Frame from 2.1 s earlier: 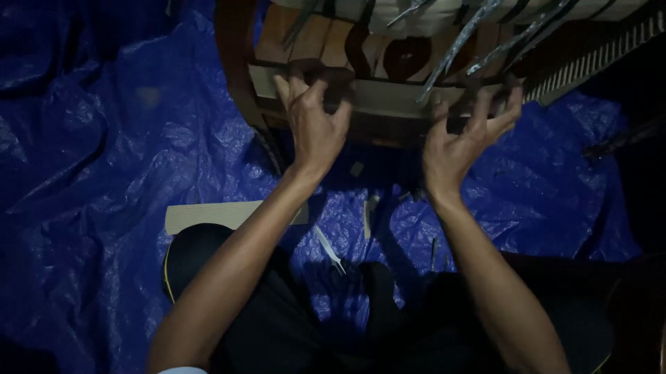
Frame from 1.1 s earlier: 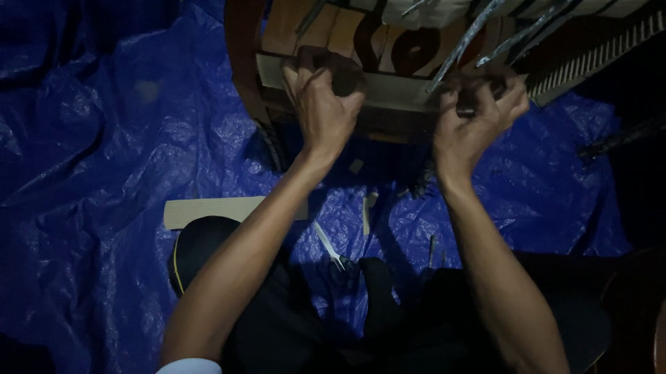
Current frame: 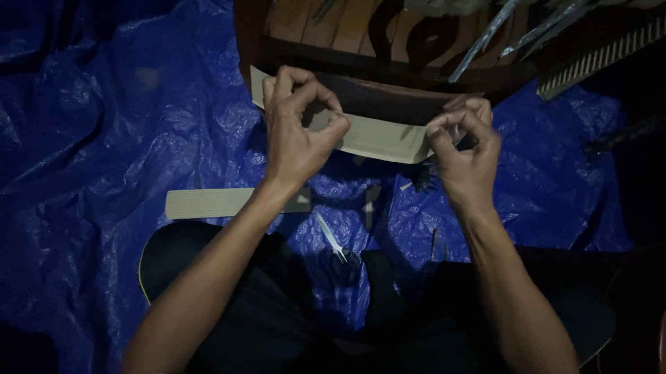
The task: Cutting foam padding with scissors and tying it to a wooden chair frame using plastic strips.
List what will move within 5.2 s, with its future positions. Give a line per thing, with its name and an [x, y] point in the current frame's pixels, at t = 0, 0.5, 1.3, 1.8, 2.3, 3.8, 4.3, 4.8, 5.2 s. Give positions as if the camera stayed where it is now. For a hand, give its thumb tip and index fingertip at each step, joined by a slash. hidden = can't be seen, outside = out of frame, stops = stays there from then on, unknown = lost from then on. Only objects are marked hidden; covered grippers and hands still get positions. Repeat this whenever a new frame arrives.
long beige cardboard padding strip: [366, 136] [354, 145] [348, 143] [360, 152] [352, 149] [221, 179] [263, 145] [290, 129] [371, 145]
scissors with black and teal handles: [338, 250] [338, 250] [338, 250] [338, 250] [338, 250] [342, 259] [336, 269] [406, 250] [463, 142]
left hand: [337, 119]/[330, 115] [329, 132]/[327, 127] [327, 132]/[328, 126] [339, 143]/[335, 140] [323, 135]/[320, 135] [263, 189]/[256, 178] [261, 174]/[249, 148] [257, 191]/[250, 169] [309, 170]/[321, 143]
right hand: [431, 131]/[431, 130] [425, 142]/[424, 142] [425, 144]/[423, 144] [431, 146]/[428, 145] [423, 145]/[418, 144] [356, 275]/[358, 264] [343, 278]/[338, 275] [406, 301]/[392, 259] [419, 166]/[449, 130]

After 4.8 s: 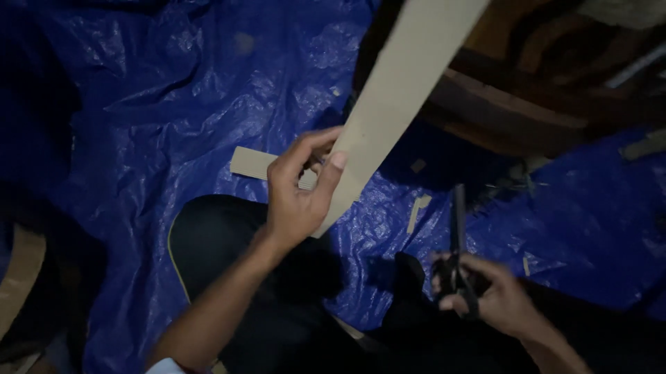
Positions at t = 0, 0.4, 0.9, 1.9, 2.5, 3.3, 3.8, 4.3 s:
long beige cardboard padding strip: [390, 99] [475, 134] [490, 139] [393, 134] [402, 137] [399, 142] [398, 148] [397, 151]
scissors with black and teal handles: [458, 255] [602, 149] [593, 141] [431, 188] [435, 185] [439, 185] stops
left hand: [340, 153]/[338, 130] [402, 143]/[420, 120] [436, 217]/[433, 206] [403, 145]/[410, 143] [411, 147]/[422, 148] [412, 153]/[421, 153] [415, 161]/[425, 164] [414, 164]/[424, 171]
right hand: [441, 304]/[435, 260] [515, 169]/[557, 140] [517, 146]/[574, 129] [400, 243]/[412, 196] [406, 236]/[414, 193] [416, 225]/[419, 200] [418, 229]/[420, 200] [420, 222]/[422, 201]

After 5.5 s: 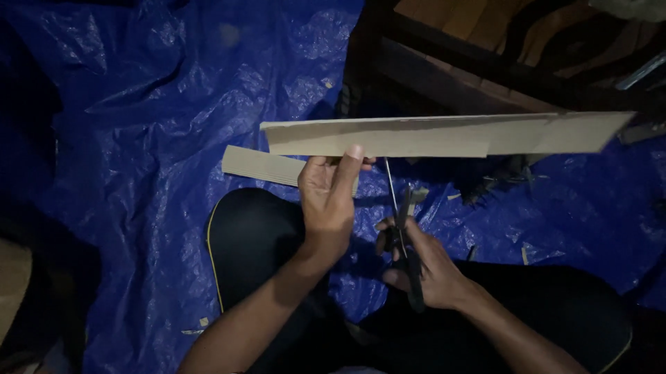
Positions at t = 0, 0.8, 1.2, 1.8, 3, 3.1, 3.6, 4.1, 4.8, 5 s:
long beige cardboard padding strip: [442, 136] [467, 140] [474, 153] [475, 154] [461, 157] [456, 159] [460, 168] [460, 166] [397, 152] [404, 151]
scissors with black and teal handles: [401, 229] [413, 206] [411, 201] [412, 202] [406, 203] [403, 203] [409, 204] [408, 202] [450, 201] [452, 197]
left hand: [356, 148]/[366, 142] [381, 169]/[390, 166] [386, 177]/[396, 175] [385, 176]/[397, 169] [381, 175]/[381, 162] [381, 166]/[380, 162] [386, 166]/[386, 170] [383, 168]/[387, 173] [323, 139]/[325, 135] [327, 142]/[331, 141]
right hand: [381, 279]/[380, 223] [390, 255]/[392, 209] [390, 243]/[391, 210] [389, 246]/[393, 211] [392, 245]/[390, 216] [384, 249]/[386, 218] [384, 249]/[388, 221] [384, 247]/[384, 216] [431, 241]/[422, 208] [437, 237]/[420, 211]

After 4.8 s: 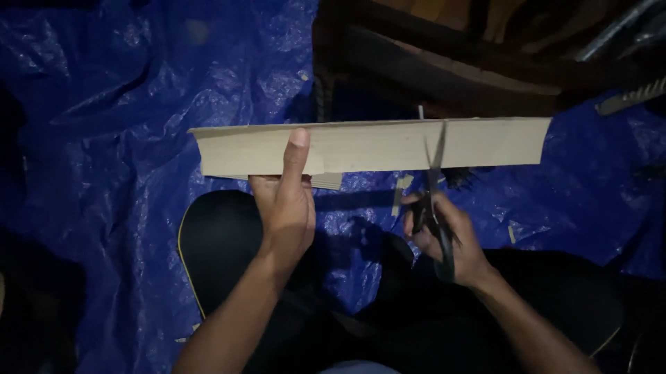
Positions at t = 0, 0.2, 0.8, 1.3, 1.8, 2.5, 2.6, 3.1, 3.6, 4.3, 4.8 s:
long beige cardboard padding strip: [373, 146] [380, 145] [366, 158] [376, 159] [382, 170] [378, 172] [380, 172] [348, 144] [338, 137] [451, 183] [425, 124]
scissors with black and teal handles: [432, 192] [434, 188] [416, 194] [419, 197] [425, 195] [422, 197] [423, 197] [403, 214] [414, 205] [517, 164] [490, 163]
left hand: [295, 138]/[299, 133] [299, 140]/[305, 139] [361, 157]/[356, 144] [365, 160]/[372, 155] [376, 165]/[374, 168] [375, 168]/[373, 170] [375, 169]/[374, 168] [333, 153]/[332, 141] [329, 141]/[318, 118] [417, 229]/[413, 194] [398, 197]/[394, 186]
right hand: [414, 234]/[406, 201] [420, 230]/[403, 204] [403, 227]/[393, 209] [405, 246]/[391, 212] [400, 238]/[398, 209] [402, 232]/[402, 217] [399, 232]/[401, 216] [383, 250]/[385, 217] [390, 228]/[400, 201] [450, 186]/[471, 157] [434, 183]/[455, 154]

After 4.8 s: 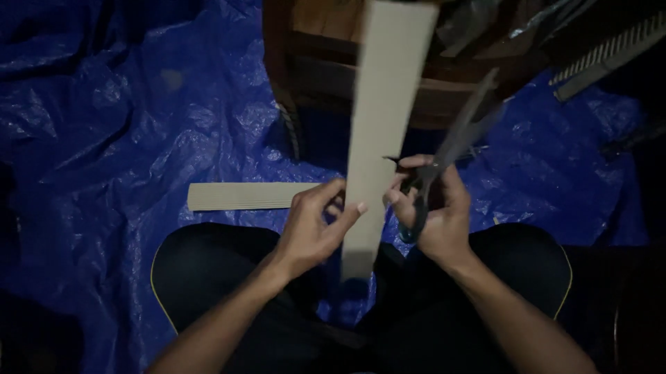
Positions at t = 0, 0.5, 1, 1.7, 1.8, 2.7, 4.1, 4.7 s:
long beige cardboard padding strip: [379, 140] [364, 157] [360, 158] [337, 157] [348, 148] [289, 138] [366, 101] [376, 105]
scissors with black and teal handles: [437, 166] [403, 171] [386, 183] [383, 188] [389, 184] [396, 238] [395, 206] [404, 207]
left hand: [364, 209]/[362, 199] [366, 202]/[373, 194] [368, 190]/[364, 183] [343, 160]/[348, 160] [353, 172]/[353, 165] [291, 145]/[320, 138] [369, 136]/[359, 134] [374, 135]/[378, 150]
right hand: [391, 192]/[406, 163] [369, 210]/[381, 176] [363, 215]/[377, 180] [361, 223]/[365, 190] [367, 216]/[373, 188] [413, 270]/[386, 261] [379, 224]/[403, 196] [385, 234]/[396, 206]

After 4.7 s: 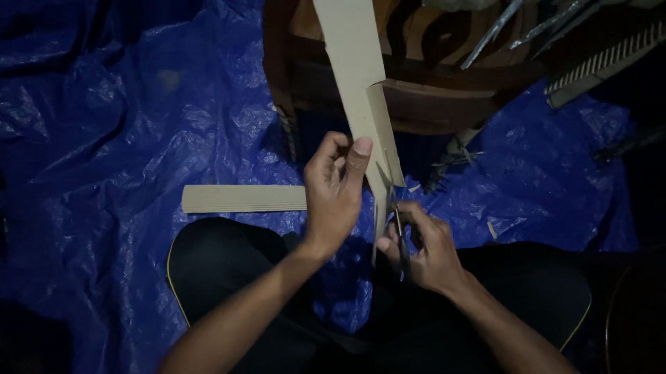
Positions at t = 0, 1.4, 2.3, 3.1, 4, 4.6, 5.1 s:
long beige cardboard padding strip: [366, 114] [371, 121] [367, 122] [366, 121] [367, 123] [362, 126] [363, 135]
scissors with black and teal handles: [396, 213] [392, 216] [391, 215] [387, 209] [388, 207] [383, 207] [383, 211]
left hand: [365, 142]/[369, 157] [372, 158]/[363, 162] [366, 159]/[359, 159] [363, 156]/[355, 158] [363, 162]/[358, 161] [365, 153]/[355, 155] [364, 162]/[360, 175]

